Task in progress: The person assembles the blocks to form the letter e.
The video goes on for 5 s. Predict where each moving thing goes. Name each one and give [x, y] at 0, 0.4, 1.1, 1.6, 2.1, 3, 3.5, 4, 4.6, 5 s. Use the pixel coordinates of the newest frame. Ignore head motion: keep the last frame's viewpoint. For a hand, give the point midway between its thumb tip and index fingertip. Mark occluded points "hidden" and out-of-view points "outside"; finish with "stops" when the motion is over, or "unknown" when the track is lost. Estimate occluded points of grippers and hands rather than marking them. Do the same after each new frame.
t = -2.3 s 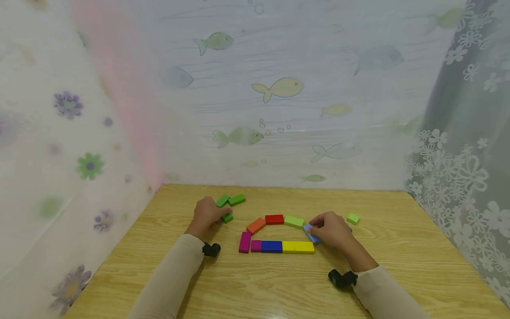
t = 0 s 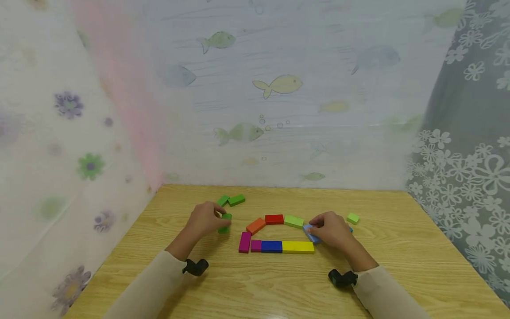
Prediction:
green rectangular block: [226, 223] [229, 241] [238, 262] [244, 281] [251, 288] [260, 297] [258, 285] [258, 285] [266, 302] [275, 318]
left hand: [226, 219] [229, 235] [237, 254] [240, 272] [244, 279] [250, 286] [247, 277] [248, 277] [255, 295] [265, 312]
right hand: [306, 227] [311, 234] [315, 237] [315, 238] [315, 238] [318, 239] [314, 236] [315, 237] [322, 245] [328, 252]

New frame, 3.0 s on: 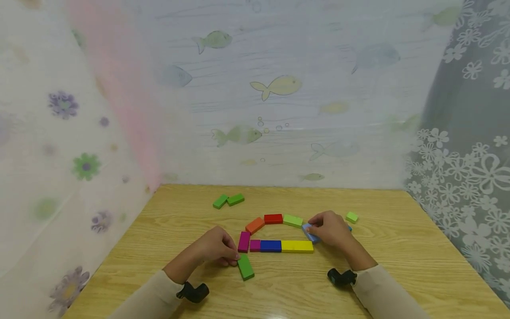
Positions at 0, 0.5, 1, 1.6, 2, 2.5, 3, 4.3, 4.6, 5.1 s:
green rectangular block: [245, 267] [246, 258] [245, 258] [250, 271] [255, 284] stops
left hand: [236, 256] [235, 248] [235, 248] [239, 262] [244, 275] [244, 278] [243, 278] [235, 232] [233, 221] [226, 205]
right hand: [304, 225] [301, 222] [301, 223] [306, 230] [311, 236] stops

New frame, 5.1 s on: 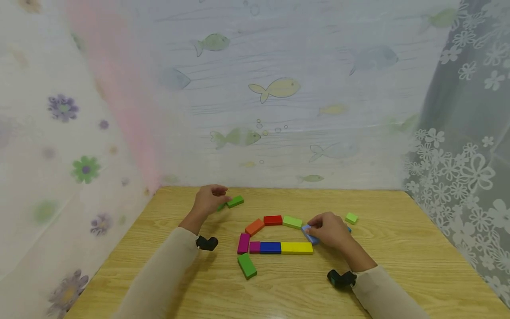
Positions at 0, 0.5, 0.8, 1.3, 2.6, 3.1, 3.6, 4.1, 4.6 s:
green rectangular block: [221, 206] [221, 206] [221, 206] [221, 202] [219, 197] [230, 197] [240, 205] [247, 216] [256, 229]
left hand: [226, 194] [219, 194] [219, 198] [217, 202] [215, 198] [227, 199] [236, 207] [242, 219] [249, 233]

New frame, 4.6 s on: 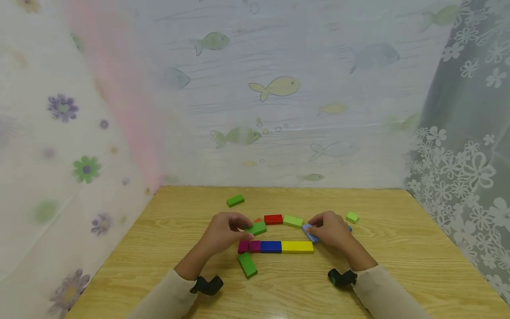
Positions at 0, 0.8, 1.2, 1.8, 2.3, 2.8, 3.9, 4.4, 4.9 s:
green rectangular block: [256, 229] [266, 254] [269, 267] [270, 280] stops
left hand: [250, 232] [260, 256] [262, 269] [263, 280] stops

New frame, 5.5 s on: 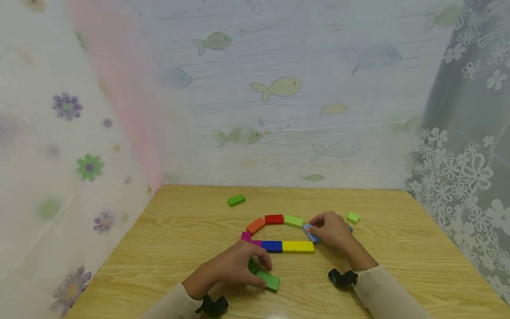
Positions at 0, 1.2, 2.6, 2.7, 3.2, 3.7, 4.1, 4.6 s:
green rectangular block: [237, 200] [237, 200] [237, 200] [237, 200] [236, 199] [237, 199] [243, 196] [249, 198]
left hand: [266, 278] [253, 222] [236, 196] [235, 197] [233, 199] [232, 198] [238, 196] [244, 199]

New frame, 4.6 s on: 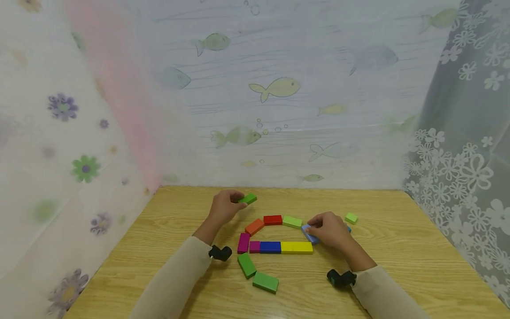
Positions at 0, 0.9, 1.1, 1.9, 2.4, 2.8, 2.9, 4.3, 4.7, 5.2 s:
green rectangular block: [248, 199] [257, 210] [260, 214] [278, 240] [288, 258] [293, 272] [294, 274] [294, 287] stops
left hand: [243, 200] [252, 212] [255, 217] [272, 244] [282, 261] [288, 275] [289, 278] [289, 289] stops

